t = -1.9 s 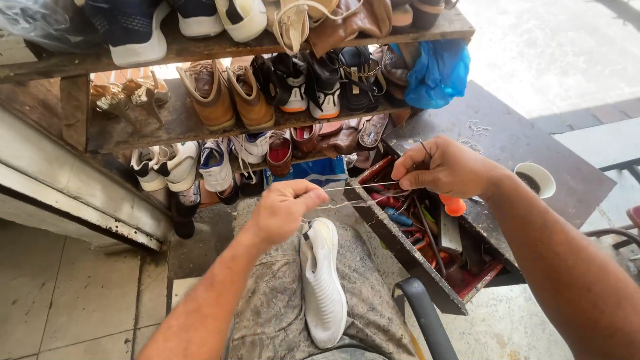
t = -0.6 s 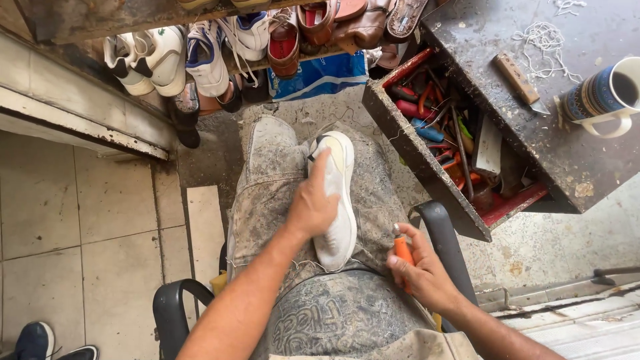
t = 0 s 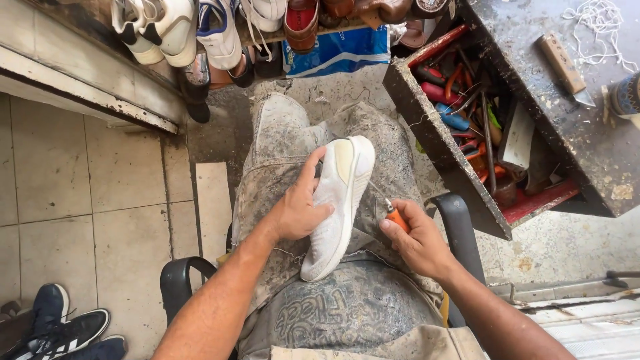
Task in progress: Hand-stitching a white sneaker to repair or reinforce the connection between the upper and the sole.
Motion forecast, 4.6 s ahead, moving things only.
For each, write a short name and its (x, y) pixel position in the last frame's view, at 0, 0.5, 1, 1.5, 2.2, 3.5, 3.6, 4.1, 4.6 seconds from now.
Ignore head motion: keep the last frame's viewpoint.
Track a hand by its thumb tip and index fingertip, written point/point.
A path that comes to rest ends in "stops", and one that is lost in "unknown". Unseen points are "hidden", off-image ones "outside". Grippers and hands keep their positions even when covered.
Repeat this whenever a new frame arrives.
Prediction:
orange-handled stitching awl: (394, 214) (376, 183) (404, 223) (406, 233) (407, 225) (399, 212) (397, 211) (387, 207) (372, 207)
right hand: (385, 223)/(386, 210) (359, 207)/(369, 184) (408, 239)/(400, 206) (411, 246)/(403, 222) (414, 237)/(404, 214) (402, 223)/(384, 206) (400, 220)/(383, 204) (391, 213)/(369, 197) (378, 211)/(358, 200)

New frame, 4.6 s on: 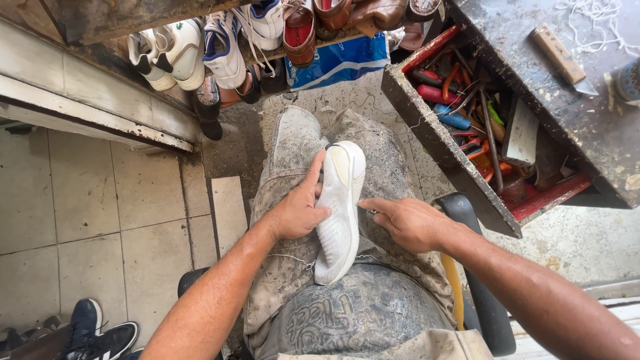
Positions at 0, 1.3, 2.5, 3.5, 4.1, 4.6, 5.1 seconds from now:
white knit sneaker: (341, 212) (353, 206) (348, 208) (348, 208) (356, 205) (352, 207) (358, 212)
orange-handled stitching awl: (372, 210) (382, 202) (403, 215) (403, 215) (427, 213) (428, 215) (440, 213)
length of white thread: (298, 260) (298, 260) (202, 277) (347, 229) (297, 174) stops
left hand: (325, 211)/(319, 152) (301, 271)/(299, 249) (49, 233)/(63, 235) (333, 210)/(339, 215) (342, 193)/(344, 199) (332, 201)/(332, 206) (336, 204)/(331, 212)
right hand: (380, 214)/(361, 205) (380, 198)/(382, 203) (344, 315)/(353, 323) (363, 238)/(364, 231) (376, 198)/(378, 196) (374, 198)/(376, 199) (367, 212)/(386, 196)

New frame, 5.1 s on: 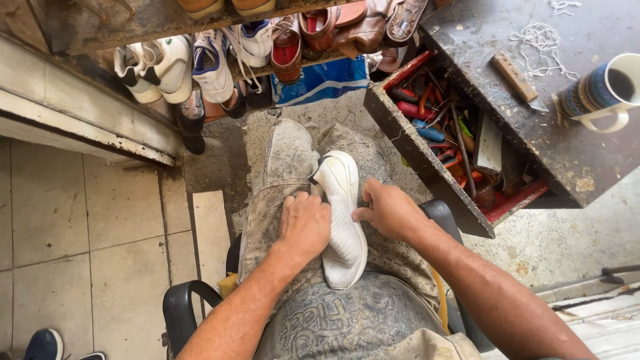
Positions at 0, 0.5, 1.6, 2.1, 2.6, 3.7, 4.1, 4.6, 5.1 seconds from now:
orange-handled stitching awl: (419, 215) (432, 211) (382, 210) (397, 227) stops
length of white thread: (280, 185) (281, 185) (280, 185) (276, 185) (272, 186) (252, 203) (246, 218) stops
left hand: (322, 212)/(317, 220) (325, 214)/(320, 221) (325, 210)/(322, 218) (324, 209)/(322, 215) (321, 212)/(318, 218) (331, 179)/(324, 193) (336, 205)/(349, 202) (358, 201)/(356, 203) (357, 198)/(356, 202)
right hand: (352, 218)/(369, 203) (355, 218)/(399, 212) (364, 211)/(364, 203) (368, 199)/(364, 199) (364, 193)/(368, 186) (356, 212)/(360, 192) (365, 197)/(369, 189) (364, 198)/(371, 183) (363, 195)/(373, 181)

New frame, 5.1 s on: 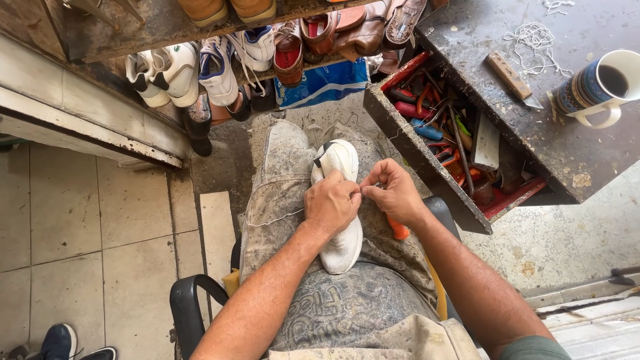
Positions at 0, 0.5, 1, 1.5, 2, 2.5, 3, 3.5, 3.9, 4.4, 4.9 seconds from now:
orange-handled stitching awl: (396, 222) (397, 221) (382, 215) (386, 223) (384, 221) (383, 221) (382, 223) (385, 223) (376, 217) (388, 203) (420, 235)
left hand: (357, 192)/(356, 196) (342, 198)/(341, 190) (351, 190)/(353, 189) (346, 186)/(347, 188) (346, 187)/(345, 188) (346, 189)/(345, 190) (345, 190)/(344, 193) (343, 192)/(343, 195) (343, 194)/(342, 195) (341, 204)/(339, 194) (338, 204)/(337, 194)
right hand: (363, 190)/(372, 176) (372, 186)/(382, 175) (353, 179)/(359, 170) (350, 193)/(358, 170) (354, 191)/(362, 169) (352, 186)/(361, 167) (352, 189)/(355, 168) (354, 193)/(355, 170) (354, 193)/(353, 174) (381, 217)/(379, 214) (385, 216)/(390, 224)

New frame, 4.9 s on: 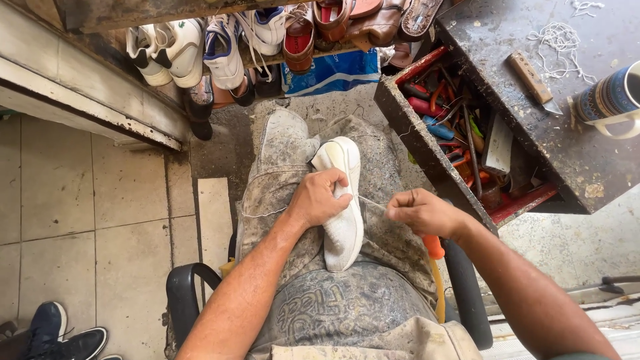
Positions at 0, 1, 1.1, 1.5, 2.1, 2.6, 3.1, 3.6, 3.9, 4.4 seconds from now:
white knit sneaker: (342, 204) (339, 202) (339, 202) (339, 203) (338, 201) (338, 201) (338, 201) (338, 201) (343, 202) (330, 216)
orange-handled stitching awl: (427, 236) (405, 216) (405, 216) (405, 213) (410, 211) (408, 214) (399, 214) (400, 214) (402, 215) (401, 242)
length of white thread: (247, 199) (298, 199) (296, 201) (369, 187) (365, 187) (261, 183) (245, 185) (365, 187) (368, 186) (267, 191)
left hand: (344, 199)/(343, 189) (268, 205)/(252, 178) (247, 214)/(238, 187) (328, 195)/(295, 160) (325, 228)/(311, 203) (124, 171)/(120, 185) (53, 173)/(46, 176) (324, 193)/(294, 149) (349, 206)/(329, 151) (325, 214)/(327, 156)
right hand: (391, 215)/(396, 223) (394, 170)/(394, 172) (396, 170)/(396, 171) (399, 169)/(400, 170) (402, 173)/(405, 172) (401, 171)/(403, 176) (381, 179)/(387, 182) (384, 174)/(387, 175) (389, 174)/(392, 175) (388, 257)/(389, 234)

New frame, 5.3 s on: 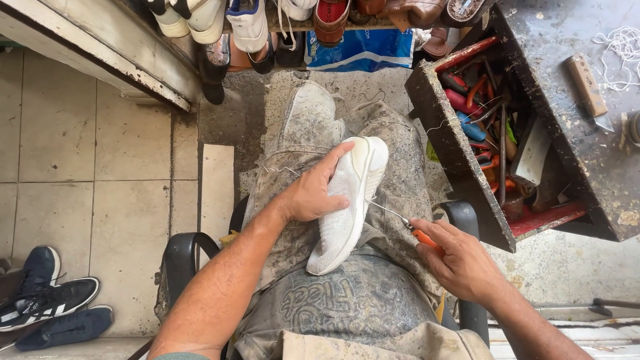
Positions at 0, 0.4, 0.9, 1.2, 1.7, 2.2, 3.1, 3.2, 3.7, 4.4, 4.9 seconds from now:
orange-handled stitching awl: (417, 231) (423, 232) (424, 211) (429, 201) (418, 203) (425, 208) (420, 215) (418, 215) (415, 215) (411, 217) (413, 221)
left hand: (343, 203)/(351, 144) (343, 203)/(353, 144) (343, 204)/(356, 146) (344, 205)/(358, 147) (346, 209)/(365, 151) (349, 210)/(366, 154) (338, 207)/(360, 155) stops
right hand: (421, 248)/(412, 222) (428, 245)/(416, 220) (436, 224)/(415, 209) (435, 203)/(411, 198) (450, 202)/(409, 200) (435, 212)/(417, 214) (428, 218)/(405, 215) (425, 220)/(404, 216) (416, 220)/(397, 211) (409, 223)/(392, 212) (416, 227)/(396, 211)

